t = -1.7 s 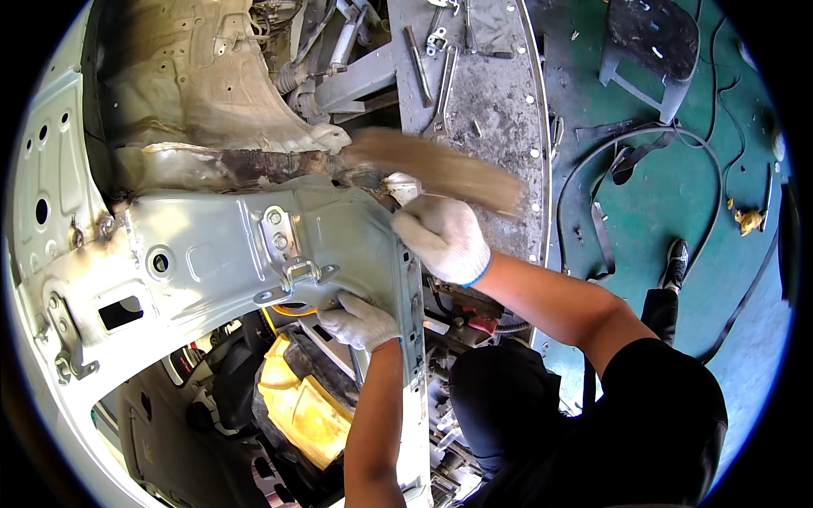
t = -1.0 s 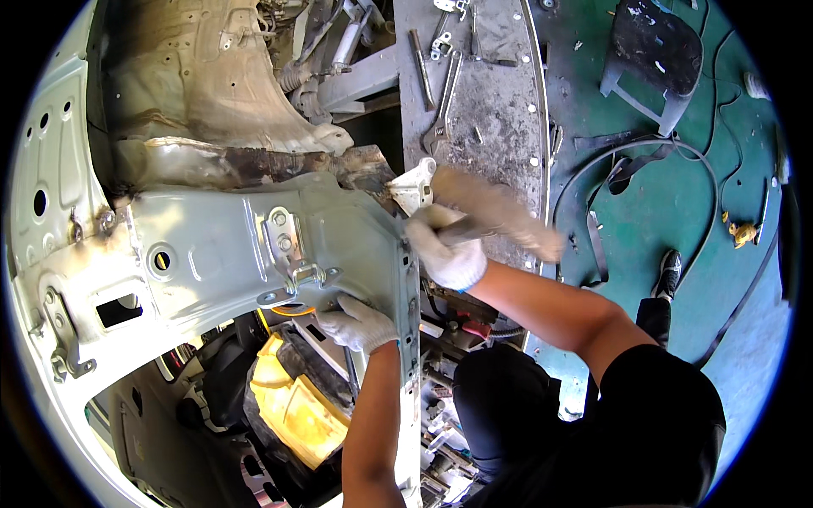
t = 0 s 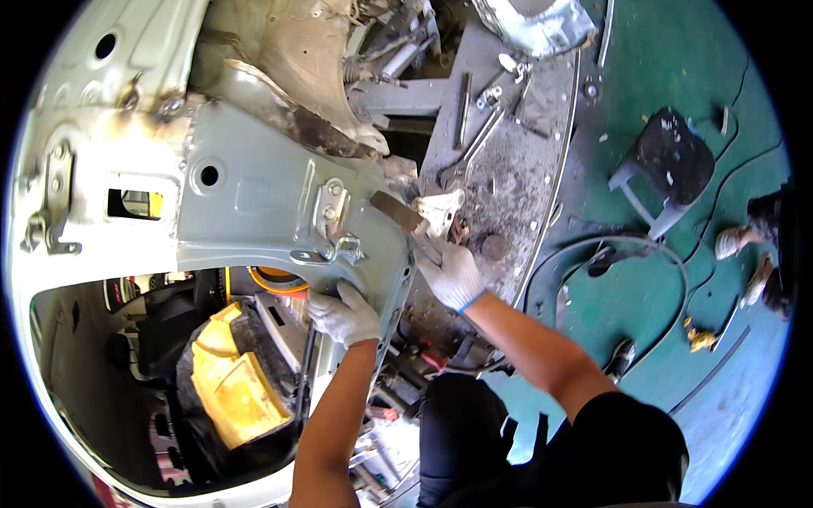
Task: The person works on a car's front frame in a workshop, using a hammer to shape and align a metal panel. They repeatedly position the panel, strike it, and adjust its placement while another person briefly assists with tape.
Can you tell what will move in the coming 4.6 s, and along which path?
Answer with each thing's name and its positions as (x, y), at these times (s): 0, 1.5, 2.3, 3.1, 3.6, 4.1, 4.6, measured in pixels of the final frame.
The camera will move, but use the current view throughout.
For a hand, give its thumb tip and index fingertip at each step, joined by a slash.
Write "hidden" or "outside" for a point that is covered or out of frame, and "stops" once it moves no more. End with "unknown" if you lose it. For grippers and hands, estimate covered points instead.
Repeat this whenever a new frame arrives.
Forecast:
body hammer with wooden handle: (420, 237) (657, 390) (656, 381) (669, 315) (570, 177) (557, 192) (576, 181)
left hand: (341, 283)/(309, 289) (356, 269)/(321, 277) (340, 268)/(314, 274) (350, 277)/(321, 282) (353, 287)/(318, 291) (387, 246)/(345, 276) (389, 238)/(347, 277)
right hand: (418, 249)/(425, 250) (651, 406)/(652, 412) (645, 403)/(648, 412) (679, 347)/(680, 345) (611, 209)/(618, 208) (588, 205)/(595, 202) (610, 197)/(620, 193)

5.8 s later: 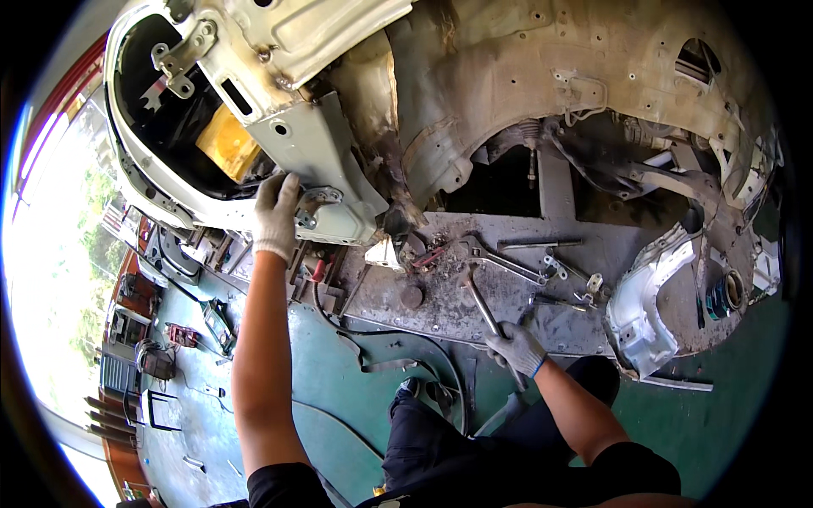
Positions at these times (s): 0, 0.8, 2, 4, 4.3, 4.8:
body hammer with wooden handle: (484, 310) (386, 188) (384, 179) (410, 216) (409, 225) (392, 262)
right hand: (486, 337)/(487, 341) (386, 216)/(376, 233) (378, 202)/(371, 232) (406, 229)/(401, 261) (407, 234)/(409, 267) (392, 288)/(401, 293)

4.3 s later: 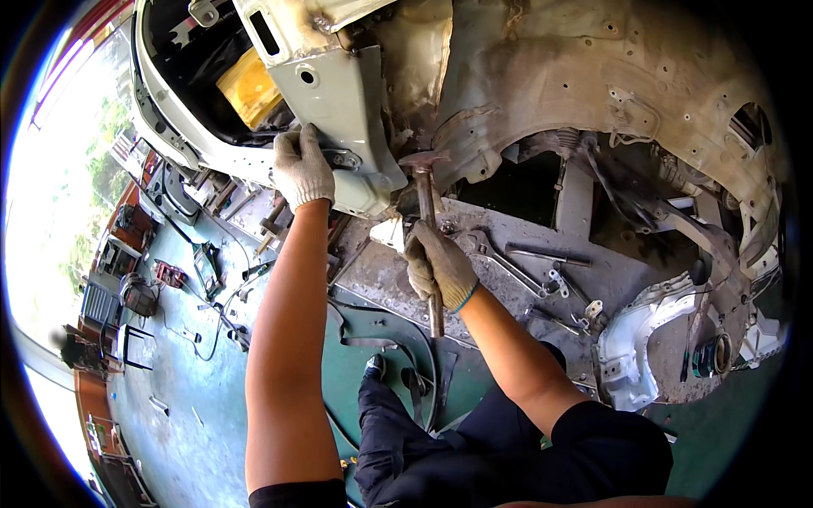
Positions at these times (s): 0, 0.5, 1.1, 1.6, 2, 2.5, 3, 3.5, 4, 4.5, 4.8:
body hammer with wooden handle: (427, 210) (398, 245) (393, 212) (382, 262) (392, 215) (387, 275) (378, 263) (385, 226) (385, 219) (428, 327) (452, 305)
left hand: (310, 126)/(307, 139) (318, 128)/(316, 137) (320, 131)/(318, 139) (319, 131)/(318, 142) (318, 131)/(319, 142) (319, 132)/(318, 143) (319, 133)/(318, 139) (320, 134)/(319, 143) (314, 132)/(314, 141) (288, 142)/(282, 140) (338, 171)/(297, 167)
right hand: (422, 219)/(418, 255) (394, 272)/(401, 279) (399, 233)/(415, 220) (391, 262)/(407, 242) (399, 248)/(417, 234) (394, 253)/(415, 239) (396, 268)/(413, 248) (391, 248)/(415, 236) (388, 243)/(417, 240) (425, 337)/(433, 350) (448, 316)/(447, 335)

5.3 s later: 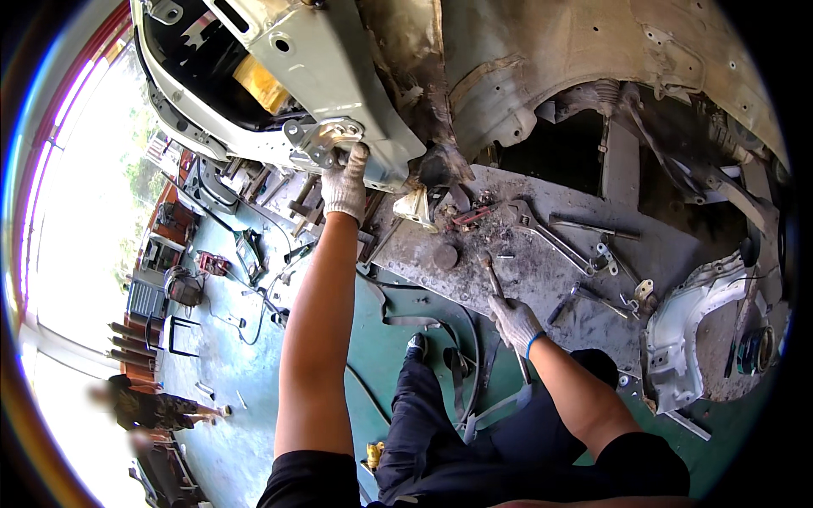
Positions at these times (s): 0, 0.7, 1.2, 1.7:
left hand: (362, 145)/(341, 137) (277, 114)/(290, 110) (284, 110)/(300, 113) (284, 111)/(297, 114)

